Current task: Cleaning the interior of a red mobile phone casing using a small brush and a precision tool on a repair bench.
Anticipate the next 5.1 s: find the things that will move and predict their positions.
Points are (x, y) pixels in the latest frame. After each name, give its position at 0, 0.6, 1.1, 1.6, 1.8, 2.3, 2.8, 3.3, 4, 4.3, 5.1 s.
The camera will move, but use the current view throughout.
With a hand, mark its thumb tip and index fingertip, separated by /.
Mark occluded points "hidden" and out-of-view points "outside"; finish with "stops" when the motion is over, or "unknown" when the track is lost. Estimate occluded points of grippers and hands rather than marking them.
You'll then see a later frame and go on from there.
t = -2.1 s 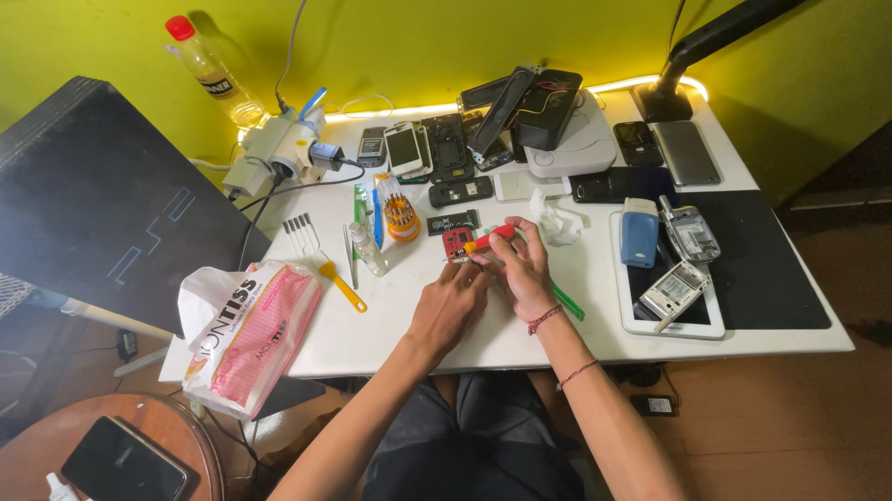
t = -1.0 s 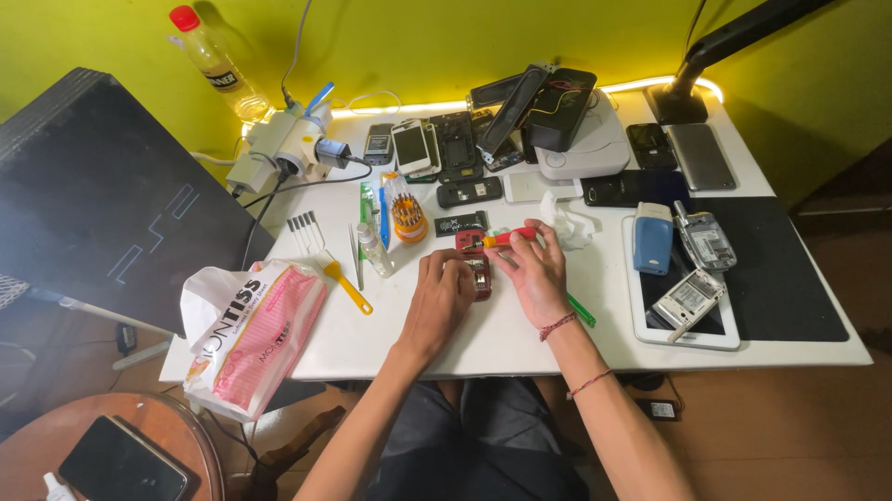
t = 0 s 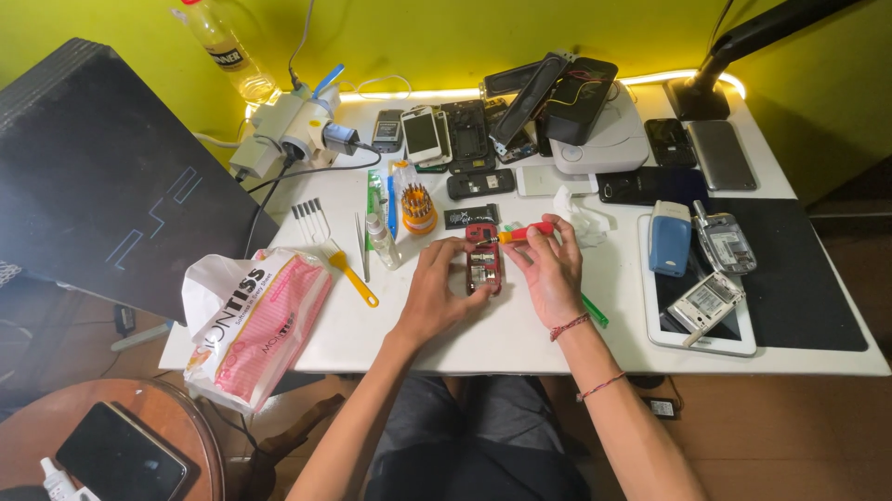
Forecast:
red mobile phone casing: (484, 260) (484, 256) (485, 257) (484, 258) (484, 258) (478, 255) (476, 255) (471, 255) stops
red and yellow precision screwdriver: (523, 232) (543, 227) (540, 228) (536, 231) (536, 231) (530, 236) (520, 241) (498, 241) (460, 243) (460, 246) (470, 240)
left hand: (495, 289)/(472, 250) (477, 294)/(457, 248) (461, 287)/(446, 245) (457, 286)/(446, 246) (460, 286)/(445, 244) (448, 281)/(440, 245) stops
right hand: (533, 229)/(544, 218) (554, 221)/(565, 211) (550, 222)/(562, 208) (545, 227)/(559, 211) (546, 227)/(560, 212) (537, 233)/(557, 213) (524, 240)/(546, 220) (497, 244)/(502, 217) (453, 247)/(444, 224) (462, 245)/(444, 225) (474, 240)/(476, 225)

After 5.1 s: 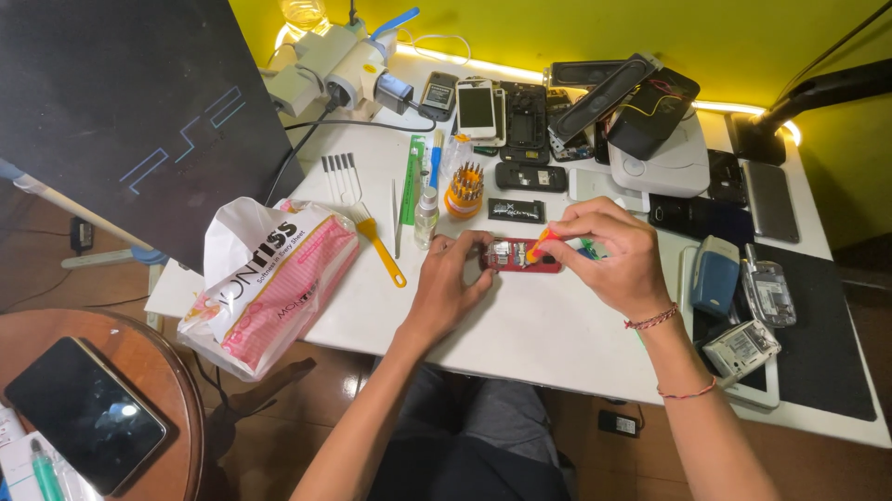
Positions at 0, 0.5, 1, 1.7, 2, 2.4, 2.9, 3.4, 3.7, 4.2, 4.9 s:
red and yellow precision screwdriver: (542, 242) (538, 245) (544, 243) (539, 244) (537, 243) (540, 245) (543, 251) (543, 255) (547, 264) (541, 252) (546, 244)
right hand: (545, 243)/(554, 228) (546, 248)/(544, 232) (546, 251)/(548, 228) (538, 244)/(543, 223) (534, 252)/(538, 227) (539, 256)/(538, 232) (543, 261)/(545, 244) (543, 263)/(544, 245) (547, 267)/(555, 249) (535, 256)/(536, 234) (540, 248)/(543, 231)

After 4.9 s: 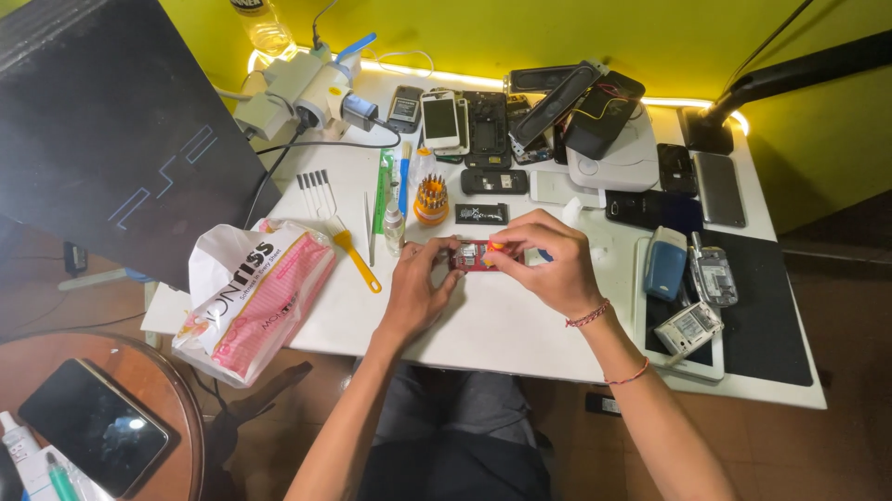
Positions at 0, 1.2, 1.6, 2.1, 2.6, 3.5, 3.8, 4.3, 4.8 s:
red and yellow precision screwdriver: (496, 248) (511, 245) (503, 246) (500, 247) (507, 246) (509, 245) (516, 251) hidden hidden
right hand: (492, 251)/(492, 237) (510, 248)/(507, 240) (499, 249)/(501, 243) (496, 253)/(494, 235) (508, 247)/(509, 227) (510, 243)/(505, 232) (497, 251)/(496, 245) (481, 230)/(491, 217) (486, 244)/(491, 227)

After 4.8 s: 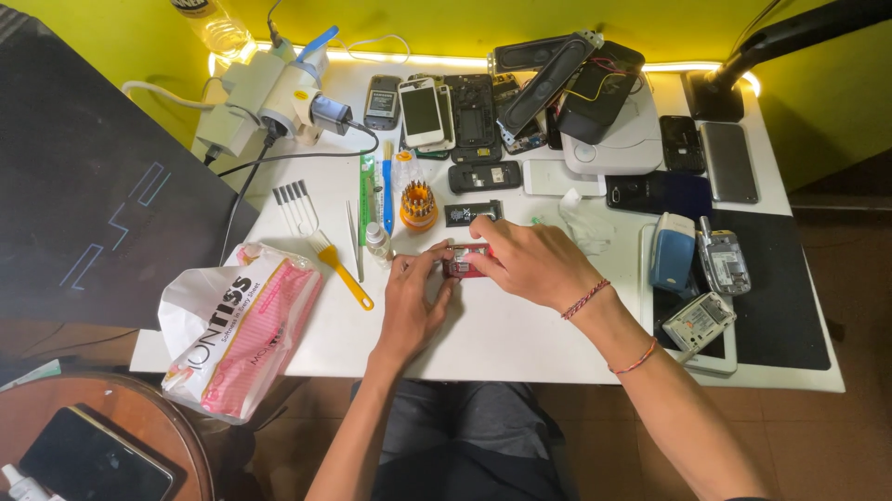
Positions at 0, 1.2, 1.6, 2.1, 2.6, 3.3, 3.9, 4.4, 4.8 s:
red and yellow precision screwdriver: hidden (492, 259) (499, 255) (533, 254) (525, 253) (529, 249) (567, 251) (572, 254) (559, 254)
left hand: (451, 283)/(451, 255) (450, 285)/(452, 256) (451, 285)/(452, 257) (451, 285)/(454, 259) (464, 279)/(461, 261) (465, 264)/(465, 259) (480, 281)/(462, 234) (475, 277)/(466, 238) (478, 275)/(467, 241)
right hand: (478, 254)/(481, 236) (474, 262)/(479, 245) (500, 261)/(489, 239) (526, 267)/(531, 239) (517, 263)/(528, 240) (520, 257)/(534, 237) (557, 258)/(592, 234) (566, 261)/(588, 235) (555, 261)/(570, 230)

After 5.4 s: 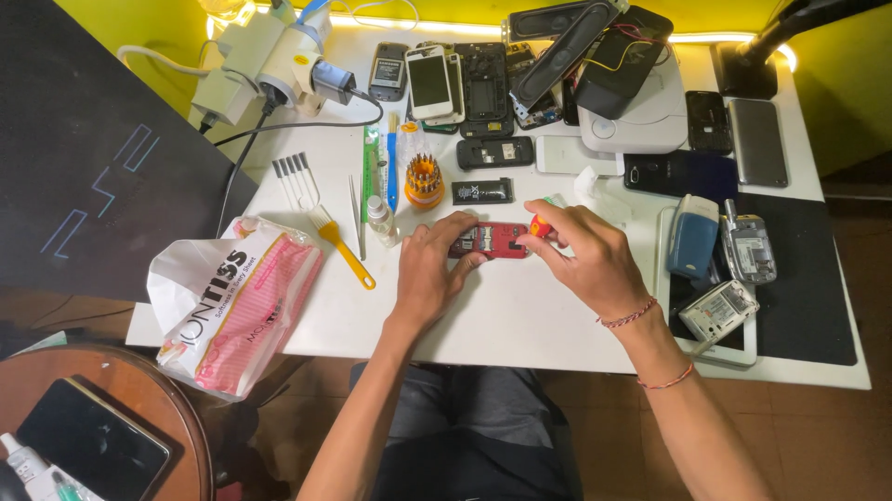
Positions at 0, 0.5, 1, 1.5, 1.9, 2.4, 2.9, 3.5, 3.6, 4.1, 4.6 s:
red and yellow precision screwdriver: (538, 228) (541, 232) (533, 238) stops
right hand: (524, 235)/(527, 206) (540, 237)/(534, 227) (527, 245)/(534, 242) (529, 245)/(541, 252) (524, 251)/(524, 243) (523, 252)/(517, 238) (517, 257)/(504, 218) (517, 232)/(521, 215) (525, 244)/(517, 224) (533, 249)/(512, 230) (507, 248)/(510, 223)

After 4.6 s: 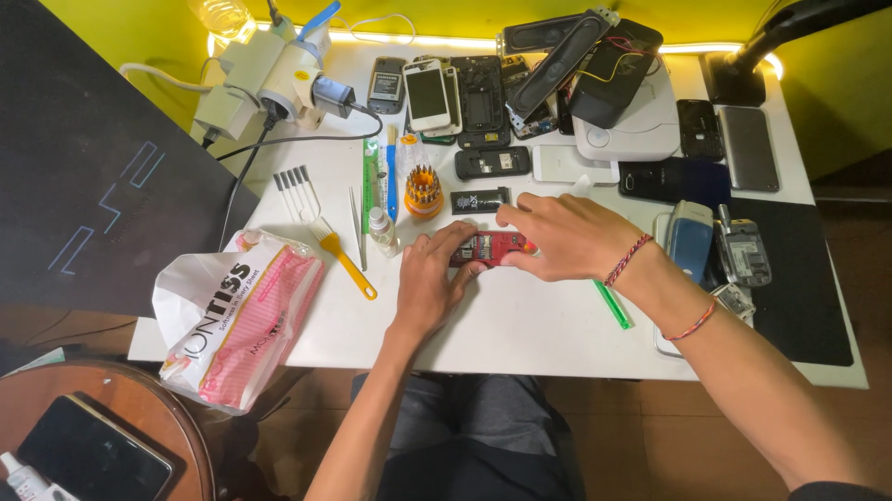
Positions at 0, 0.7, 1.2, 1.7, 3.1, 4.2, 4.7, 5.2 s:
red and yellow precision screwdriver: (530, 246) (535, 244) (532, 240) hidden (535, 228) (501, 215) (569, 211) (564, 213)
left hand: (486, 265)/(475, 229) (487, 265)/(475, 229) (487, 265)/(475, 229) (488, 262)/(475, 227) (488, 263)/(476, 228) (474, 252)/(472, 251) (490, 257)/(478, 233) (514, 268)/(502, 224)
right hand: (507, 255)/(510, 230) (524, 246)/(509, 221) (519, 254)/(508, 225) (520, 247)/(511, 241) (537, 244)/(532, 222) (506, 230)/(498, 205) (573, 222)/(570, 200) (568, 226)/(562, 203)

